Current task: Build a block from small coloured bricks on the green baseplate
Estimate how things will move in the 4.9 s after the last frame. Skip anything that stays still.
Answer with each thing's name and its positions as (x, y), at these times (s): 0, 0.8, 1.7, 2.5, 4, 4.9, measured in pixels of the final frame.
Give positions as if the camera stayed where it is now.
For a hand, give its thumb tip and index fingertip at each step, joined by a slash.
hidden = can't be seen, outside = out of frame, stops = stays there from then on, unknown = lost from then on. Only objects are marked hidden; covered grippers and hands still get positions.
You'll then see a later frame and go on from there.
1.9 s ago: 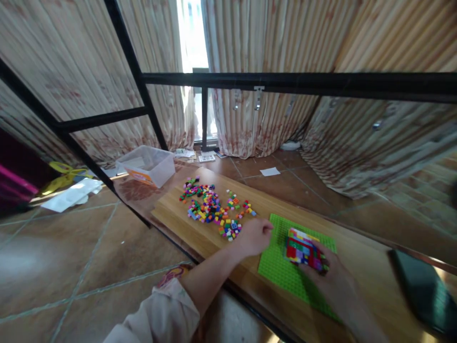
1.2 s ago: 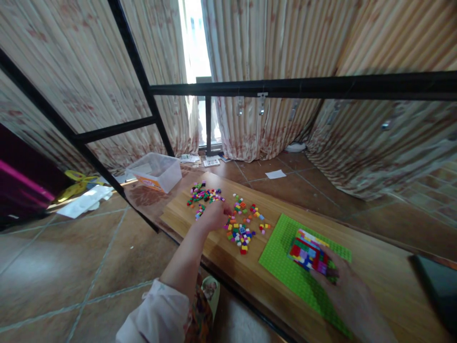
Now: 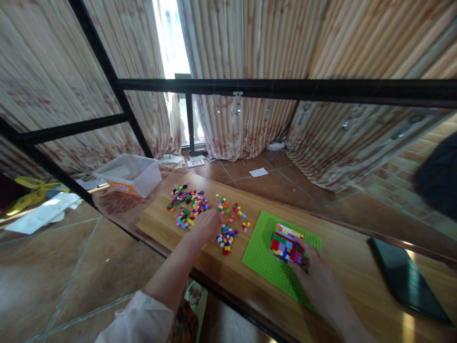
left hand: (218, 224)/(220, 228) (215, 227)/(219, 227) (277, 254)/(284, 248) (270, 241)/(275, 242) (278, 243)/(275, 246) (271, 240)/(274, 247)
right hand: (292, 256)/(295, 238) (292, 257)/(293, 237) (284, 255)/(277, 252) (283, 250)/(283, 250) (288, 247)/(285, 250) (304, 246)/(301, 241)

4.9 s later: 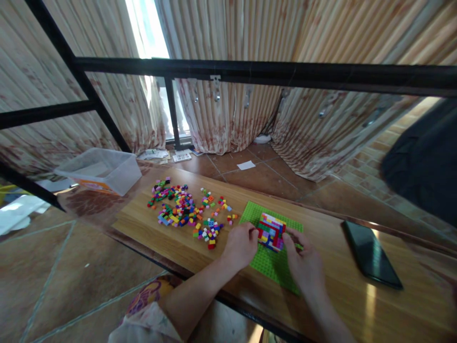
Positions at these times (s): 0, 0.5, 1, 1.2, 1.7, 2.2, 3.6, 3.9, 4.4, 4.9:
large blue brick: hidden hidden hidden hidden hidden (243, 228) (275, 243) (274, 243) (276, 241) (238, 257)
left hand: (255, 231)/(258, 237) (256, 236)/(259, 234) (190, 208)/(192, 206) (183, 225)/(183, 220) (186, 218)/(188, 218) (243, 233)/(245, 230) (267, 251)/(267, 228) (271, 251)/(269, 226) (264, 245)/(267, 227) (208, 213)/(214, 213)
right hand: (285, 234)/(282, 229) (282, 237)/(284, 232) (287, 239)/(287, 237) (285, 237)/(284, 237) (284, 235)/(284, 237) (252, 235)/(250, 227) (277, 234)/(274, 236) (278, 236)/(274, 236) (276, 245)/(278, 237) (239, 264)/(237, 253)

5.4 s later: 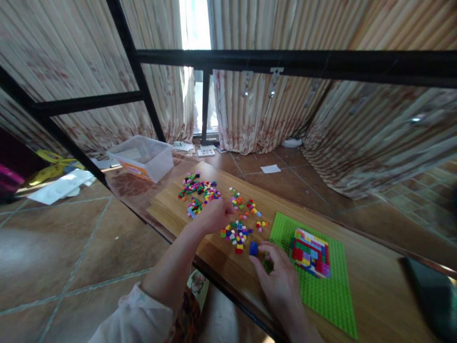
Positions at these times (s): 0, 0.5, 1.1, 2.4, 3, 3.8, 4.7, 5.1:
small orange brick: hidden hidden (264, 207) (315, 257) (313, 258) hidden hidden hidden
left hand: (228, 216)/(233, 221) (234, 201)/(241, 195) (263, 210)/(266, 210) (302, 256)/(313, 259) (305, 258)/(312, 261) (301, 266)/(316, 262) (237, 210)/(244, 213) (242, 227)/(248, 227)
right hand: (254, 256)/(257, 252) (262, 259)/(257, 255) (283, 256)/(275, 249) (317, 259)/(310, 256) (315, 259)/(307, 254) (319, 255)/(320, 248) (327, 254)/(327, 251) (328, 254)/(327, 252)

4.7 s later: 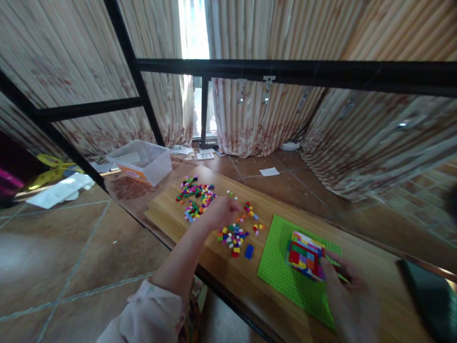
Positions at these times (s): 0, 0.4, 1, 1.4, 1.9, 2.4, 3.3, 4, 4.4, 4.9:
left hand: (234, 213)/(241, 217) (239, 231)/(245, 231) (244, 229)/(248, 234) (255, 225)/(254, 229) (258, 225)/(260, 228) (256, 227)/(261, 227) (250, 224)/(257, 220) (252, 224)/(257, 224) (261, 230)/(260, 228) (254, 232)/(257, 231)

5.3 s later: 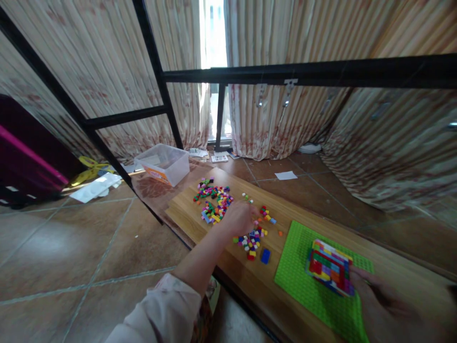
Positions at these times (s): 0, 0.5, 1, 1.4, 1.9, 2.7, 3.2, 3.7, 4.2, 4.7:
small dark blue brick: hidden hidden (304, 251) (329, 264) (340, 270) (335, 277) (333, 278) (333, 277) (335, 281) hidden
left hand: (249, 221)/(256, 220) (226, 213)/(231, 213) (305, 259)/(312, 256) (331, 272)/(335, 272) (339, 266)/(339, 274) (249, 213)/(247, 211) (300, 247)/(303, 247) (320, 269)/(323, 271) (326, 276)/(321, 270) (331, 278)/(323, 269)
right hand: (354, 274)/(349, 277) (354, 271)/(349, 270) (333, 265)/(328, 257) (336, 270)/(331, 261) (339, 272)/(334, 264) (340, 280)/(333, 275) (341, 282)/(335, 278) (340, 282)/(330, 276) (341, 285)/(329, 279) (343, 288)/(332, 278)

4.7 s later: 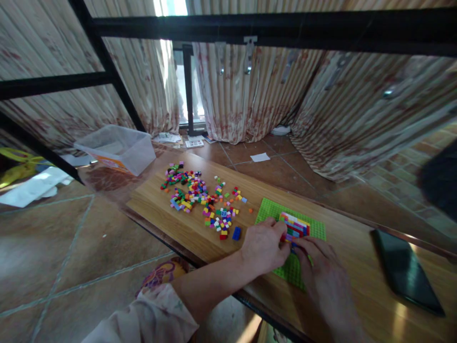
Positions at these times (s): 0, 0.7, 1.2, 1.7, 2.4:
left hand: (290, 244)/(284, 237) (289, 243)/(283, 238) (289, 243)/(284, 237) (289, 242)/(283, 237) (291, 249)/(298, 240)
right hand: (298, 250)/(291, 244) (299, 251)/(294, 247) (302, 253)/(293, 244) (301, 253)/(295, 249) (346, 245)/(338, 240)

